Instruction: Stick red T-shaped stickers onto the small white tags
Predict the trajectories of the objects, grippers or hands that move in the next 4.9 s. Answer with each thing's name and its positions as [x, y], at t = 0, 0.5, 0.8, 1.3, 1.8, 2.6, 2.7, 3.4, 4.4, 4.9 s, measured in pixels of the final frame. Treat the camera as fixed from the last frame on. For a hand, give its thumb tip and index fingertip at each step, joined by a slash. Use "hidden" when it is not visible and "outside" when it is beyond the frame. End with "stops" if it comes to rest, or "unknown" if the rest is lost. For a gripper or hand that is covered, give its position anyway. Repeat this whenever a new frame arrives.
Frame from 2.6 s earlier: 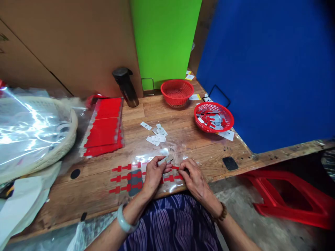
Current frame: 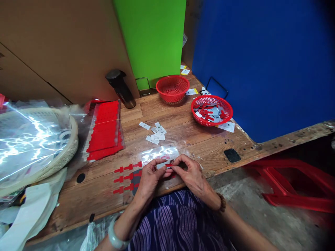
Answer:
small white tag: hidden hidden hidden hidden hidden hidden hidden hidden [157, 150] [166, 159]
left hand: [170, 166]/[166, 161] [170, 167]/[166, 162] [168, 169]/[165, 163] [167, 169]/[165, 163] [165, 169]/[163, 163] [166, 166]/[162, 162] [167, 165]/[163, 161] [164, 161]/[162, 158] [155, 152]/[162, 154] [162, 161]/[159, 158]
right hand: [175, 166]/[174, 167] [176, 164]/[175, 167] [176, 164]/[174, 166] [175, 163]/[174, 166] [178, 158]/[176, 153] [166, 164]/[167, 165] [166, 166]/[169, 165] [171, 127]/[170, 124] [156, 146]/[157, 140] [170, 161]/[168, 153]

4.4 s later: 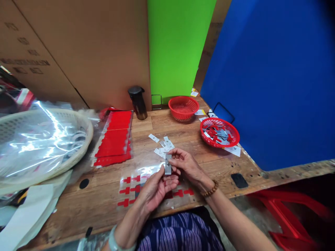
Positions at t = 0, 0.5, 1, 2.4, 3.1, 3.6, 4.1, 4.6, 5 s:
clear plastic sheet of red stickers: [154, 186] [154, 186] [154, 186] [158, 186] [160, 183] stops
small white tag: [168, 165] [176, 175] [181, 177] [179, 175] [181, 168] [180, 175] [174, 180] stops
red T-shaped sticker: [188, 192] hidden hidden [191, 191] [194, 185] [193, 180] [181, 182] stops
left hand: [166, 167]/[172, 170] [173, 177]/[168, 173] [178, 181]/[176, 179] [179, 177]/[178, 173] [181, 170]/[180, 166] [180, 177]/[179, 171] [179, 183]/[176, 176] stops
right hand: [170, 161]/[169, 155] [181, 178]/[178, 170] [184, 181]/[181, 172] [196, 189]/[193, 191] [201, 188]/[199, 192] [197, 178]/[199, 180] [185, 180]/[185, 183] stops

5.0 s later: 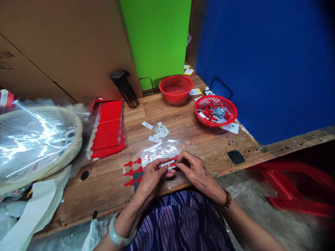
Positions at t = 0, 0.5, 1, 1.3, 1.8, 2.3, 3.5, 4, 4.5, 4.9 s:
small white tag: [167, 165] [167, 164] [167, 164] [166, 165] [166, 166] [165, 167] [200, 114] hidden hidden hidden
red T-shaped sticker: [172, 165] [173, 162] [172, 165] [172, 165] [172, 165] [171, 166] [204, 118] hidden hidden hidden
small white tag: hidden hidden hidden hidden hidden hidden hidden [159, 126] [160, 126] [158, 147]
left hand: [172, 166]/[171, 160] [173, 165]/[170, 160] [171, 165]/[168, 161] [171, 166]/[168, 162] [173, 167]/[168, 162] [170, 167]/[167, 163] [164, 161]/[161, 157] [167, 160]/[164, 156] [167, 161]/[165, 156] [155, 150]/[159, 151]
right hand: [178, 163]/[178, 165] [177, 164]/[177, 165] [179, 163]/[177, 166] [178, 162]/[176, 164] [179, 162]/[176, 164] [177, 162]/[174, 156] [201, 121]/[201, 122] [161, 130]/[162, 128] [165, 130]/[164, 128] [168, 147]/[163, 151]

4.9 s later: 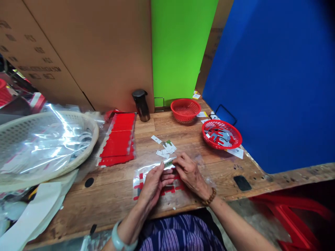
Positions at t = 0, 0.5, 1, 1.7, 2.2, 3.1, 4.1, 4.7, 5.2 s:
small white tag: [169, 162] [178, 181] [178, 189] [172, 168] [173, 165] [172, 177] stops
red T-shaped sticker: hidden hidden [185, 167] [184, 166] [183, 166] [179, 176] [178, 179] stops
left hand: [165, 164]/[168, 167] [177, 182]/[174, 182] [179, 189]/[175, 188] [174, 168]/[171, 165] [175, 167]/[171, 163] [175, 182]/[173, 172] [176, 184]/[173, 174] [178, 182]/[174, 174] [176, 179]/[172, 173]
right hand: [177, 163]/[172, 167] [183, 183]/[179, 177] [186, 195]/[182, 182] [188, 165]/[187, 167] [188, 167]/[186, 169] [183, 175]/[184, 177] [183, 178]/[183, 180] [183, 178]/[183, 180] [181, 179]/[181, 183]

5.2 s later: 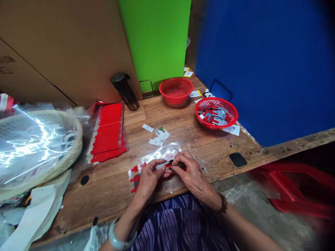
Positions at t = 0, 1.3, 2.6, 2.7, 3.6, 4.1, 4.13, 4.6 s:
small white tag: [163, 166] [163, 167] [175, 146] [190, 120] hidden hidden hidden hidden
red T-shaped sticker: [169, 166] [169, 166] [180, 146] [196, 124] hidden hidden hidden hidden
left hand: [169, 166]/[165, 160] [169, 169]/[165, 163] [164, 166]/[161, 160] [163, 166]/[161, 160] [165, 165]/[163, 162] [162, 168]/[160, 164] stops
right hand: [174, 166]/[174, 169] [175, 162]/[173, 161] [183, 143]/[185, 145] [197, 126]/[198, 128] [203, 124]/[204, 120] [170, 142]/[166, 139] [169, 141]/[166, 138] [160, 145]/[158, 145]

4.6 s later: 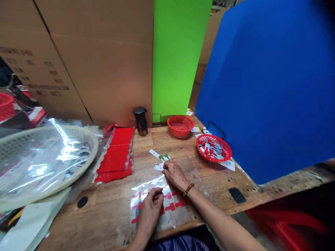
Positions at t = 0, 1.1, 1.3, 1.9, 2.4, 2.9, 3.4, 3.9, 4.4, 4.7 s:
small white tag: [162, 166] [166, 175] [168, 185] [176, 194] [170, 192] [172, 188] [174, 189] [172, 186] stops
left hand: [165, 194]/[164, 191] [166, 183]/[163, 180] [172, 189]/[172, 191] [176, 198]/[179, 202] [171, 193]/[171, 198] [175, 189]/[173, 192] [174, 187]/[172, 191] [174, 186]/[171, 185] stops
right hand: [165, 171]/[164, 170] [166, 168]/[168, 167] [172, 183]/[170, 176] [180, 193]/[178, 186] [191, 184]/[189, 182] [189, 189]/[187, 189] [189, 189]/[186, 188] [189, 189]/[186, 185] [190, 191]/[189, 194] [190, 195]/[191, 198]

